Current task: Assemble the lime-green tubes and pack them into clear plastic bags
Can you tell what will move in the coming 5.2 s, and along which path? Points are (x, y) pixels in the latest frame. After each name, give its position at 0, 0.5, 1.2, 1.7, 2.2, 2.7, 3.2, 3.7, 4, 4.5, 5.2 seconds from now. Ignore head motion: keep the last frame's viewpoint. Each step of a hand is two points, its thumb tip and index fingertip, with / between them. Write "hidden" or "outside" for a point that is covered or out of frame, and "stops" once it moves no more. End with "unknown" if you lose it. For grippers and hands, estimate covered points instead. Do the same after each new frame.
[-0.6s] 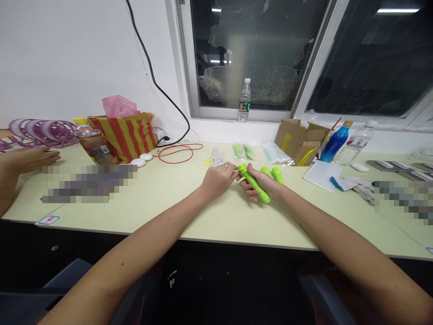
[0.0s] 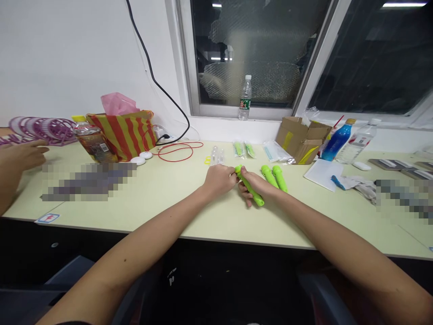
lime-green tube: (249, 187) (255, 181) (250, 185) (251, 186) (259, 174) (248, 173) (246, 174) stops
left hand: (232, 174)/(232, 180) (238, 173)/(232, 178) (234, 172)/(231, 178) (232, 175)/(230, 182) (235, 182)/(229, 188) (241, 173)/(242, 165) (241, 176)/(241, 169) (240, 174)/(241, 170) (240, 175)/(242, 169) (240, 173)/(240, 169) (242, 176)/(241, 173)
right hand: (241, 166)/(238, 180) (248, 160)/(244, 178) (243, 165)/(239, 180) (244, 164)/(238, 182) (256, 153)/(250, 171) (243, 179)/(242, 177) (247, 179)/(240, 170) (245, 179)/(237, 170) (245, 179)/(237, 170) (244, 179)/(244, 175) (245, 180)/(244, 178)

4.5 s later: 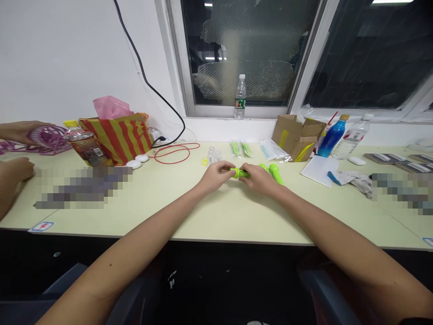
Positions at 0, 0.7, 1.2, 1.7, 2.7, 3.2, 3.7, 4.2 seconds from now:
lime-green tube: (242, 173) (243, 177) (242, 173) (243, 174) (239, 176) (249, 183) (249, 180) (248, 179)
right hand: (241, 178)/(241, 175) (242, 179)/(241, 178) (238, 177)/(242, 175) (238, 179)/(245, 181) (237, 178)/(241, 184) (241, 173)/(241, 181) (243, 170)/(238, 176) (240, 167)/(240, 178)

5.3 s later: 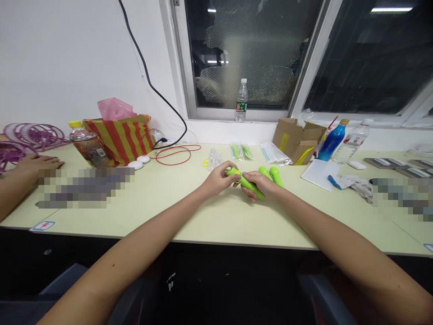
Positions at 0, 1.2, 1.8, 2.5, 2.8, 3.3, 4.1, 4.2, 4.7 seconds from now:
lime-green tube: (247, 183) (251, 178) (254, 175) (253, 179) (253, 181) (252, 181) (250, 191) stops
small white cylindrical insert: hidden hidden hidden hidden hidden (223, 167) (232, 170) (232, 170) (238, 166)
left hand: (241, 174)/(238, 172) (239, 179)/(240, 168) (221, 165)/(224, 156) (218, 166)/(226, 162) (217, 166)/(224, 162) (223, 162)/(226, 160) (227, 160)/(223, 161) (228, 162)/(225, 162) (216, 164)/(213, 154)
right hand: (242, 173)/(238, 185) (247, 166)/(241, 181) (255, 158)/(244, 168) (251, 159)/(244, 170) (247, 164)/(243, 172) (247, 164)/(243, 173) (238, 177)/(232, 180) (238, 176)/(232, 180) (241, 172)/(236, 177)

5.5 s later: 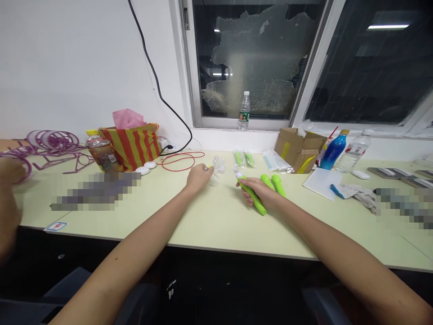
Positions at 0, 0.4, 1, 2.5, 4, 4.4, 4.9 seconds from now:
lime-green tube: (253, 196) (253, 198) (253, 199) (252, 196) (248, 188) (238, 191) (251, 198)
small white cylindrical insert: (239, 175) (235, 181) (232, 181) (233, 184) (234, 183) hidden hidden
clear plastic cap: (213, 172) (224, 175) (230, 180) (231, 183) (231, 183) hidden hidden
left hand: (213, 168)/(208, 174) (222, 165)/(218, 172) (235, 183)/(236, 177) (231, 180)/(229, 182) (233, 181)/(229, 181) (231, 201)/(229, 196) (230, 195)/(234, 192)
right hand: (241, 180)/(239, 187) (237, 186)/(237, 192) (237, 184)/(238, 190) (241, 197)/(239, 187) (245, 186)/(248, 194) (239, 193)/(240, 193) (242, 195)/(249, 203)

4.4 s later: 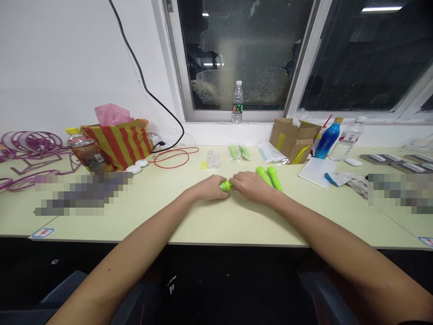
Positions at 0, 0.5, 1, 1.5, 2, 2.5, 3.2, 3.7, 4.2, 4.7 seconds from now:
lime-green tube: (234, 185) (247, 191) (237, 185) (240, 187) (238, 185) (243, 191) (236, 188) (238, 179) (242, 170) (247, 182)
clear plastic bag with teal stripe: (271, 153) (271, 153) (271, 153) (271, 153) (271, 153) (271, 153) (271, 153) (271, 153) (268, 152) (263, 154)
left hand: (227, 195)/(225, 190) (226, 190)/(229, 187) (226, 188)/(226, 185) (228, 189)/(230, 186) (228, 190)/(227, 186) (228, 191)/(232, 189) (231, 192)/(230, 189) (231, 185)/(226, 179) (232, 182)/(227, 172) (231, 180)/(235, 172)
right hand: (235, 187)/(236, 187) (237, 188)/(245, 196) (241, 186)/(241, 185) (238, 192)/(244, 190) (242, 187)/(243, 188) (247, 203)/(251, 201) (244, 186)/(242, 187) (236, 180)/(237, 173) (269, 156)/(275, 156) (268, 162)/(273, 157)

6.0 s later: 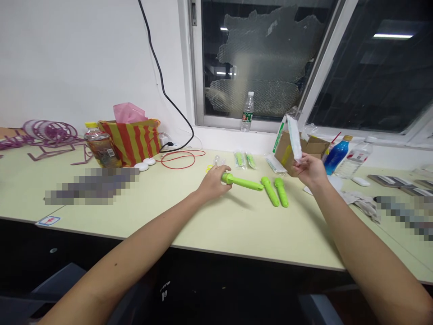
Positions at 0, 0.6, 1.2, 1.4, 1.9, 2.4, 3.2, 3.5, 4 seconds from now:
lime-green tube: (242, 182) (252, 174) (227, 153) (236, 159) (241, 171) (234, 168) (243, 178) (247, 178) (248, 183)
clear plastic bag with teal stripe: (294, 138) (271, 153) (253, 189) (257, 198) (273, 202) (282, 197) (280, 203) (277, 199) (272, 201)
clear plastic bag with teal stripe: (279, 137) (248, 151) stops
left hand: (230, 185)/(231, 173) (242, 175)/(246, 161) (243, 173)/(243, 163) (249, 177)/(247, 164) (235, 178)/(238, 168) (221, 169)/(223, 164) (228, 172)/(233, 161) (229, 164)/(235, 161) (224, 171)/(238, 161)
right hand: (301, 163)/(302, 158) (287, 175)/(285, 170) (258, 184)/(247, 183) (252, 186)/(242, 185) (260, 192)/(249, 189) (269, 190)/(264, 191) (265, 194)/(261, 196) (264, 192)/(252, 190) (259, 196)/(249, 192)

